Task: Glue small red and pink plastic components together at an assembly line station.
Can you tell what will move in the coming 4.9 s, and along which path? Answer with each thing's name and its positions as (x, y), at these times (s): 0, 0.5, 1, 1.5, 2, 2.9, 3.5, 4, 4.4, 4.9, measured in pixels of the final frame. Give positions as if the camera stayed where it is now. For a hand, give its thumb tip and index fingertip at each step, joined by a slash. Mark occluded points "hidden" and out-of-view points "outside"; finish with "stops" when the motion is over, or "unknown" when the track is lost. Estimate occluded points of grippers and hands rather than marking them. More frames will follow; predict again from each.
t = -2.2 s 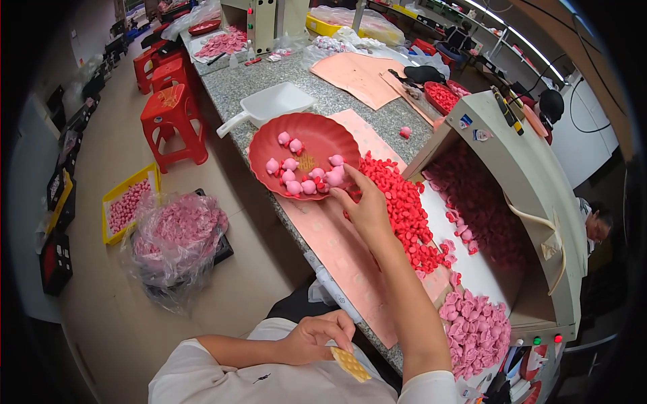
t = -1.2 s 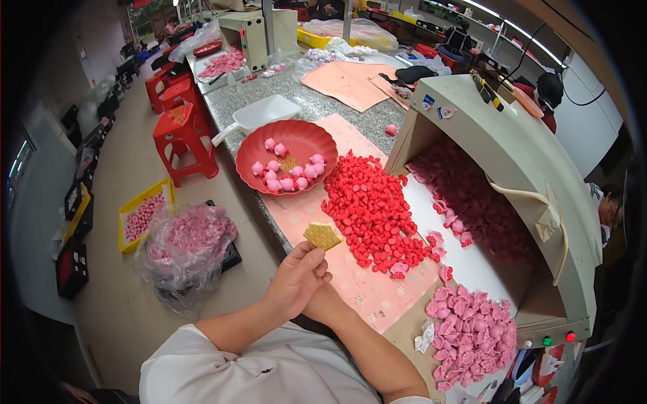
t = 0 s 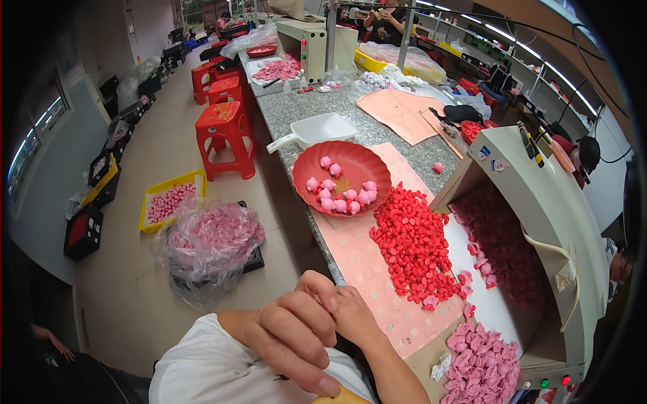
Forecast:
yellow cracker: (342, 398) (292, 393) (315, 353) (335, 366) (360, 367) hidden hidden hidden hidden hidden
left hand: (334, 390)/(325, 394) (294, 377)/(291, 371) (315, 343)/(306, 327) (318, 352)/(313, 340) (332, 350)/(331, 346) (288, 317)/(287, 298) (323, 310)/(323, 303) (371, 327)/(364, 318) (393, 345)/(397, 332) (464, 366)/(479, 358)
right hand: (322, 306)/(318, 296) (317, 306)/(313, 294) (318, 305)/(314, 295) (321, 307)/(317, 297) (323, 303)/(318, 292) (313, 304)/(309, 293) (368, 343)/(363, 339) (419, 396)/(411, 383) outside outside

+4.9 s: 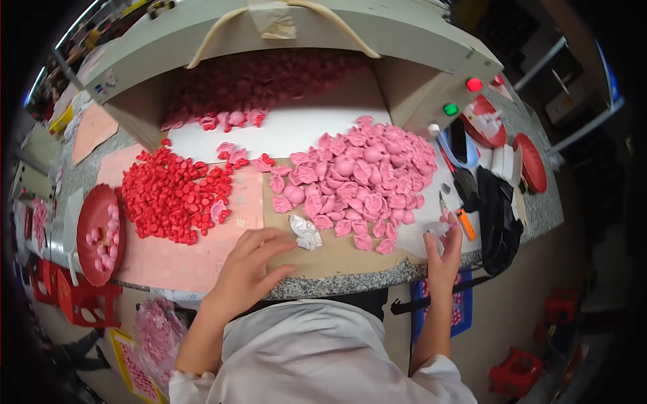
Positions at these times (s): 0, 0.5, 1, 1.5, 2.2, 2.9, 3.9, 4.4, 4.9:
small glue bottle with purple tip: (436, 229) (363, 250) (277, 274) (283, 276) (282, 247) (283, 238) (307, 233) (311, 237) (311, 253)
pink and red plastic piece: (218, 211) (218, 211) (218, 211) (218, 211) (218, 211) (230, 201) (248, 239) (217, 143) (209, 107)
left hand: (289, 278)/(292, 253) (207, 274)/(204, 257) (202, 322)/(198, 305) (206, 333)/(202, 321) (212, 272)/(209, 254) (241, 210)/(242, 201) (241, 255)/(241, 227) (202, 152)/(208, 136) (209, 104)/(206, 95)
right hand: (428, 239)/(449, 219) (340, 273)/(348, 246) (242, 314)/(240, 295) (245, 325)/(243, 303) (252, 263)/(252, 237) (290, 245)/(291, 225) (282, 246)/(280, 228) (282, 244)/(288, 223) (284, 236)/(292, 214)

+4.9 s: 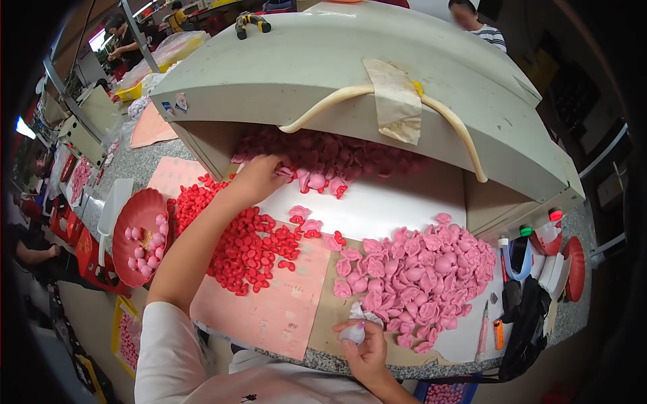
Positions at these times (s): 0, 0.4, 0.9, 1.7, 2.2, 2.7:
small glue bottle with purple tip: (353, 333) (355, 330) (346, 313) (459, 318) stops
pink and red plastic piece: (335, 240) (335, 240) (335, 240) (360, 208) hidden hidden
small bunch of pink and red plastic pieces: (305, 221) (305, 221) (330, 200) (332, 181) stops
black smartphone: (518, 255) (518, 255) (518, 255) (518, 255) (524, 240) (536, 282)
left hand: (286, 173)/(284, 159) (297, 210)/(299, 190) (370, 226)/(383, 209) (417, 237)/(433, 225) (435, 239)/(455, 217) (312, 312)/(315, 283)
right hand: (341, 340)/(353, 323) (343, 335)/(354, 317) (382, 333)/(393, 313) (500, 326)/(510, 317) (545, 260)/(561, 253) (556, 269)/(559, 258)

